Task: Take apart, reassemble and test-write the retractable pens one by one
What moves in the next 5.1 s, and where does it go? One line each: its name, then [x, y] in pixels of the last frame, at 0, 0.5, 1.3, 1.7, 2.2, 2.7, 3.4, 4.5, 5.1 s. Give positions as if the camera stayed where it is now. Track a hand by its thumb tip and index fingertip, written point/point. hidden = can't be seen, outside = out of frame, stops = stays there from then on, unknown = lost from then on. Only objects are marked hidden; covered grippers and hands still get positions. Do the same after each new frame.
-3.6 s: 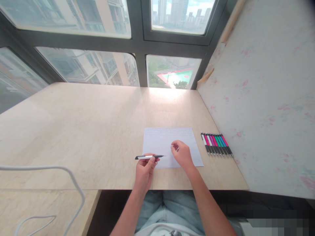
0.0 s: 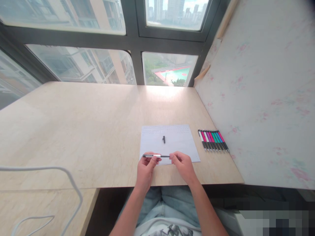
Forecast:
black plastic pen front tube: [166, 156] [166, 159] [166, 159] [166, 158] [166, 159] [165, 158] [165, 156] [177, 153] [171, 139]
left hand: [156, 157]/[154, 155] [156, 158]/[156, 156] [155, 158]/[156, 156] [156, 158]/[156, 156] [157, 158]/[156, 157] [156, 158]/[156, 156] [155, 157]/[155, 155] [149, 156]/[150, 154] [150, 156]/[150, 154]
right hand: [171, 154]/[171, 163] [169, 158]/[168, 166] [169, 157]/[168, 166] [169, 156]/[168, 164] [169, 156]/[169, 162] [168, 157]/[167, 164] [169, 158]/[168, 159] [181, 152]/[180, 154] [172, 141]/[171, 140]

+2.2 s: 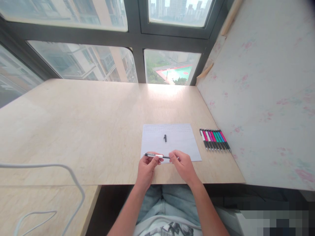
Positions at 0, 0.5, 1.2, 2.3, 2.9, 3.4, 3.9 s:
white pen barrel with black clip: [154, 155] [153, 155] [152, 154] [148, 153] [148, 153] [148, 153] [153, 153]
black plastic pen front tube: [167, 157] [166, 156] [166, 155] [179, 152] [172, 137] [167, 139] [167, 139]
left hand: [158, 156]/[158, 155] [157, 156]/[157, 154] [156, 155]/[156, 154] [150, 154]/[151, 152] [151, 154]/[151, 152] [152, 155]/[152, 153] [157, 154]/[156, 153]
right hand: [170, 155]/[170, 161] [170, 155]/[169, 162] [171, 156]/[169, 158] [183, 151]/[181, 152] [173, 139]/[172, 139] [170, 142]/[169, 142] [172, 155]/[171, 164]

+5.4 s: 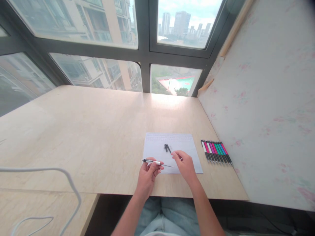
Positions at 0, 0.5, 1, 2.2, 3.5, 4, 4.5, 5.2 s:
white pen barrel with black clip: [152, 162] [153, 162] [150, 161] [159, 163] [157, 162] [159, 164] [163, 164] [178, 147]
thin black ink refill: [163, 165] [168, 170] [178, 153] [172, 152] stops
small metal pen spring: [172, 154] [174, 146] [174, 146] hidden hidden hidden hidden hidden
left hand: [156, 163]/[154, 161] [156, 163]/[155, 161] [154, 162]/[152, 160] [159, 165]/[160, 164] [157, 163]/[158, 162] [160, 165]/[161, 164] [165, 167]/[164, 168] [162, 165]/[164, 166]
right hand: [174, 153]/[172, 156] [178, 174]/[177, 177] [183, 158]/[181, 160] [169, 162]/[166, 167] [178, 152]/[175, 150] [178, 154]/[175, 152] [166, 172]/[163, 163] [180, 153]/[179, 151]

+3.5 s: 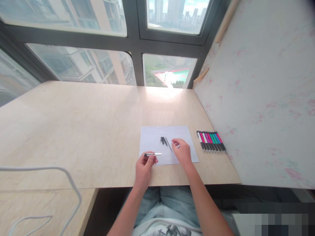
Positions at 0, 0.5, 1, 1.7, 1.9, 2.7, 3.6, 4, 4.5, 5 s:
white pen barrel with black clip: [153, 155] [155, 156] [159, 157] [174, 140] stops
left hand: [153, 155]/[154, 154] [156, 157]/[157, 156] [161, 159]/[160, 160] [158, 158]/[161, 158] [157, 158]/[161, 158] [164, 162]/[162, 172] stops
right hand: [174, 144]/[172, 142] [174, 146]/[172, 144] [162, 164]/[159, 156] [176, 145]/[175, 143] [176, 142]/[175, 141] [165, 163]/[166, 173] [166, 163]/[165, 174] [166, 162]/[165, 173] [168, 160]/[166, 170] [176, 145]/[178, 143]

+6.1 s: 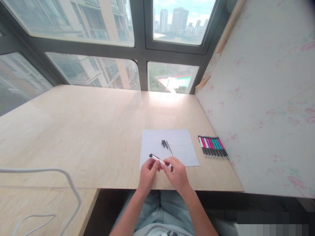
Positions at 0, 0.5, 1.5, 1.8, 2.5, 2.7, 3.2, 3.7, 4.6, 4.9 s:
small white pen click piece: hidden hidden [171, 144] [171, 143] [163, 159] [163, 159] hidden hidden hidden hidden
left hand: [159, 160]/[161, 164] [159, 161]/[161, 165] [158, 161]/[160, 160] [157, 160]/[158, 159] [156, 159]/[157, 157] [157, 160]/[158, 158] [159, 161]/[161, 160] [159, 161]/[161, 160] [155, 158]/[157, 156] [156, 159]/[157, 157]
right hand: [164, 164]/[163, 166] [165, 164]/[164, 165] [173, 146]/[171, 142] [173, 144]/[170, 145] [164, 161]/[163, 160] [164, 161]/[163, 161] [166, 162]/[165, 164] [166, 162]/[164, 165] [173, 154]/[174, 150] [176, 152]/[174, 154]

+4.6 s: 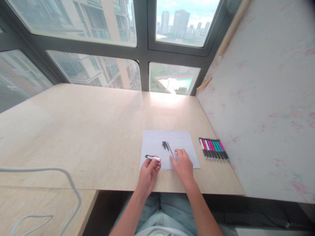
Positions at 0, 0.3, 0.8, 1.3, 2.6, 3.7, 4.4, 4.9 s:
black plastic pen front tube: [166, 146] [166, 146] [166, 146] [166, 146] [166, 146] [178, 154] [171, 162] [168, 161]
thin black ink refill: [170, 149] [171, 148] [175, 163] [173, 161] [167, 162] [165, 160] hidden hidden
right hand: [174, 156]/[175, 152] [177, 154]/[175, 156] [183, 163]/[181, 164] [182, 162]/[180, 163] [173, 160]/[176, 170] [182, 159]/[182, 158] [177, 164]/[174, 164] [174, 162]/[172, 165]

